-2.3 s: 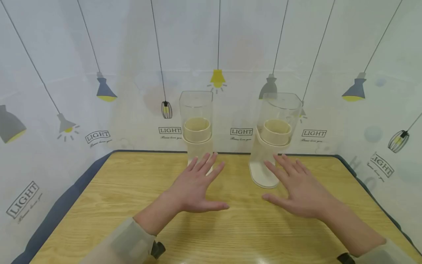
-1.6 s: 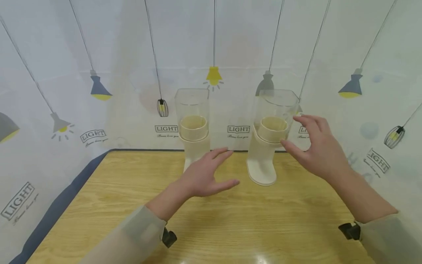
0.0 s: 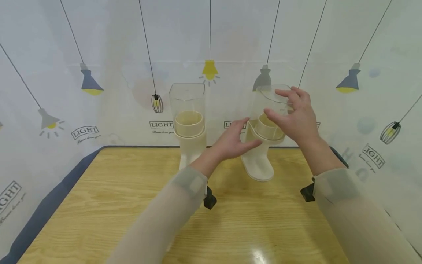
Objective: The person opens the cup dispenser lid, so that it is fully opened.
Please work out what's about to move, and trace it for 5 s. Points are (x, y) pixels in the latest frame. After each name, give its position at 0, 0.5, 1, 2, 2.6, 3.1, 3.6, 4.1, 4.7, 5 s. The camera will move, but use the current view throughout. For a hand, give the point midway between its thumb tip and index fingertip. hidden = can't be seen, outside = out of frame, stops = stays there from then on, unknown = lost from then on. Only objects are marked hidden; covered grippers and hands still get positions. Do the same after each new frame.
left hand: (253, 129) (258, 124) (265, 126) (266, 129) stops
right hand: (268, 104) (271, 104) (273, 104) (274, 104) (275, 102) (275, 102) (276, 100) (274, 99) (274, 97) (267, 97)

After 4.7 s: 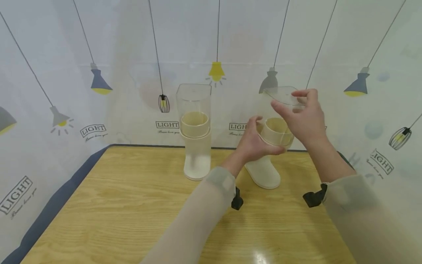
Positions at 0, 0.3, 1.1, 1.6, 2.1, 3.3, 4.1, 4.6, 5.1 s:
clear plastic dispenser lid: (280, 114) (277, 112) (289, 105) (323, 97) (349, 124) (333, 157) stops
left hand: (270, 131) (270, 132) (266, 131) (263, 132) (263, 132) (264, 131) (264, 131) (264, 131) (259, 130)
right hand: (280, 99) (273, 99) (289, 90) (319, 82) (344, 107) (334, 145) (331, 144) (332, 144) (340, 137)

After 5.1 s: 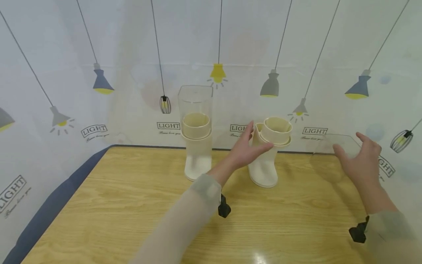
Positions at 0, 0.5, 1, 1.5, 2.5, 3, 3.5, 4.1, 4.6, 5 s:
left hand: (260, 132) (248, 147) (221, 160) (191, 154) (186, 129) (193, 122) (196, 128) (197, 133) (198, 136) (200, 136)
right hand: (341, 139) (315, 140) (277, 151) (248, 147) (208, 110) (197, 112) (197, 112) (199, 113) stops

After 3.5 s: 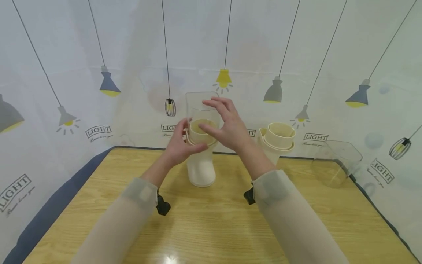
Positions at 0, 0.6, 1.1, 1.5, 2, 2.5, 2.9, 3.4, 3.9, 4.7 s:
left hand: (200, 130) (202, 136) stops

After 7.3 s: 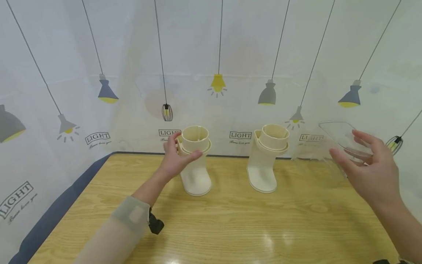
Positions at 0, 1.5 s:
clear plastic dispenser lid: (340, 153) (356, 186)
right hand: (336, 141) (356, 175)

